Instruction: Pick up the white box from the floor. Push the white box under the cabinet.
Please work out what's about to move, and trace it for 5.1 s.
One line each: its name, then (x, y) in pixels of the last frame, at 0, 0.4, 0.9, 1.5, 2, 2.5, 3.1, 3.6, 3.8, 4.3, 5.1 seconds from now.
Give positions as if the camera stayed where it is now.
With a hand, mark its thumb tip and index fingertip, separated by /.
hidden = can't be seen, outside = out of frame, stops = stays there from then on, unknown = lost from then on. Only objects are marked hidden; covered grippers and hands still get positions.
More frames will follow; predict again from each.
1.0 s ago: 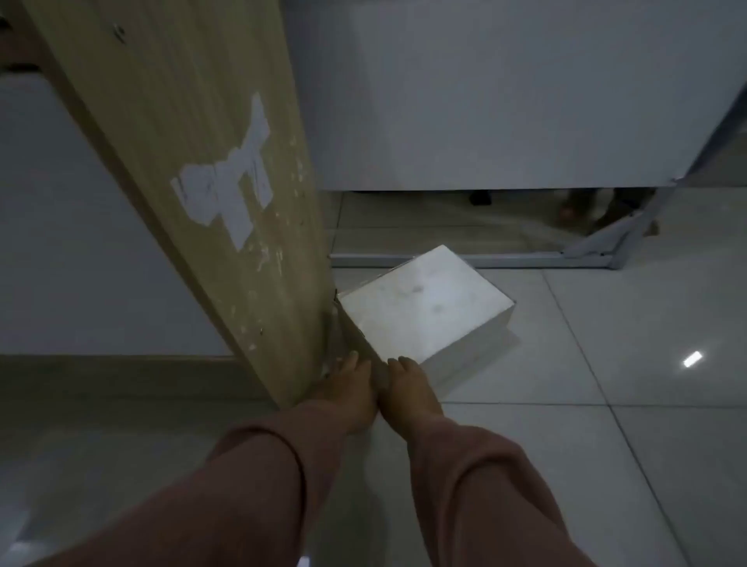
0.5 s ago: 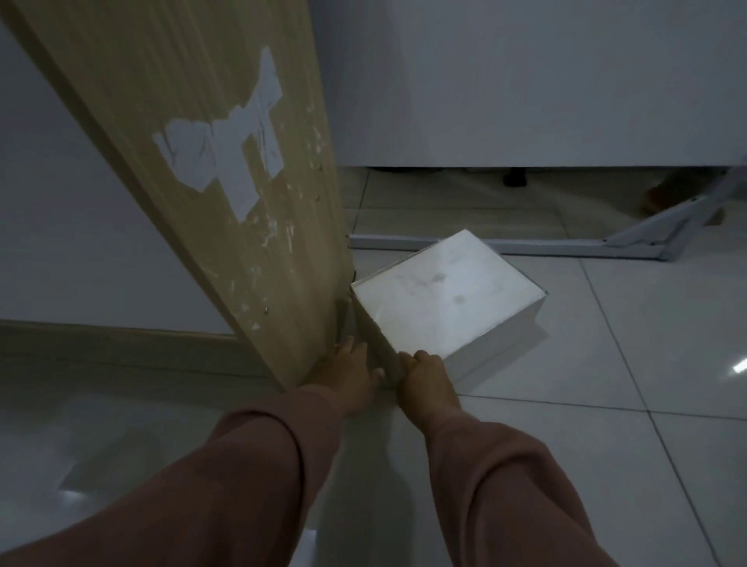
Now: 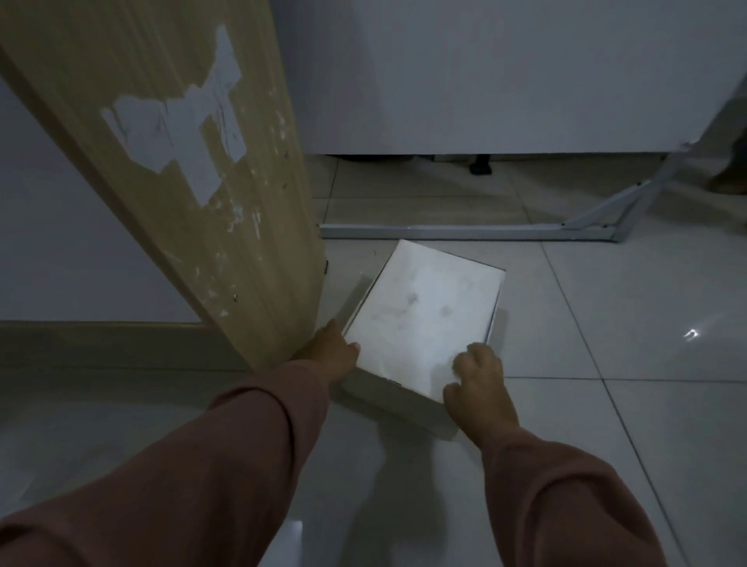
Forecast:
white cardboard box: (425, 327) (412, 331) (400, 334) (400, 335) (377, 347) (337, 434) outside outside (54, 541) (104, 504) (120, 462)
left hand: (354, 343)/(332, 320) (339, 374)/(337, 371) (342, 346)/(349, 357) (348, 357)/(358, 379) (308, 381)/(331, 400) (219, 452)/(260, 466) outside outside outside (17, 549)/(33, 546) (49, 534)/(41, 475)
right hand: (453, 391)/(449, 372) (471, 381)/(483, 339) (466, 400)/(452, 383) (467, 394)/(448, 371) (460, 390)/(445, 381) (441, 489)/(435, 490) outside outside (164, 556)/(153, 557) (183, 523)/(200, 502) outside/(82, 544)

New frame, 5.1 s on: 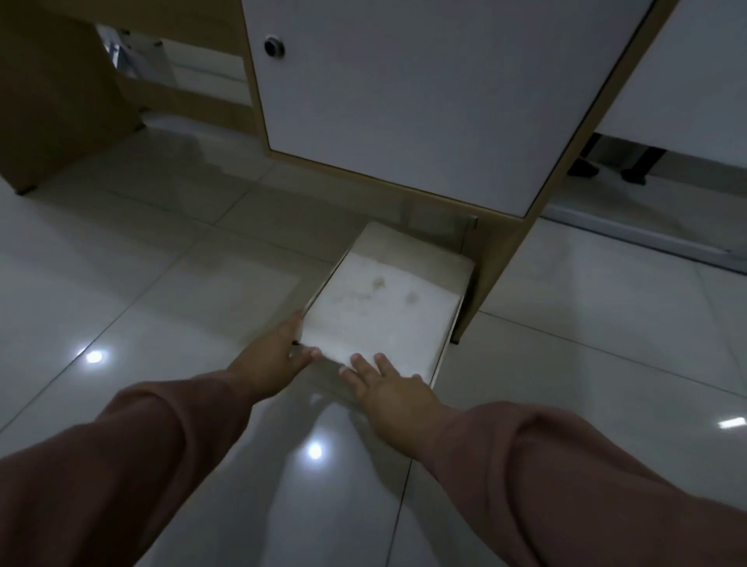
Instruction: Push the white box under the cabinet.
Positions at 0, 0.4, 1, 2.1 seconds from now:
white cardboard box: (388, 311) (413, 285) (418, 263) (425, 247)
left hand: (319, 347)/(308, 304) (350, 334)/(336, 286) (359, 341)/(358, 286) (355, 344)/(353, 295)
right hand: (373, 398)/(343, 363) (410, 368)/(383, 329) (416, 351)/(398, 303) (426, 308)/(418, 282)

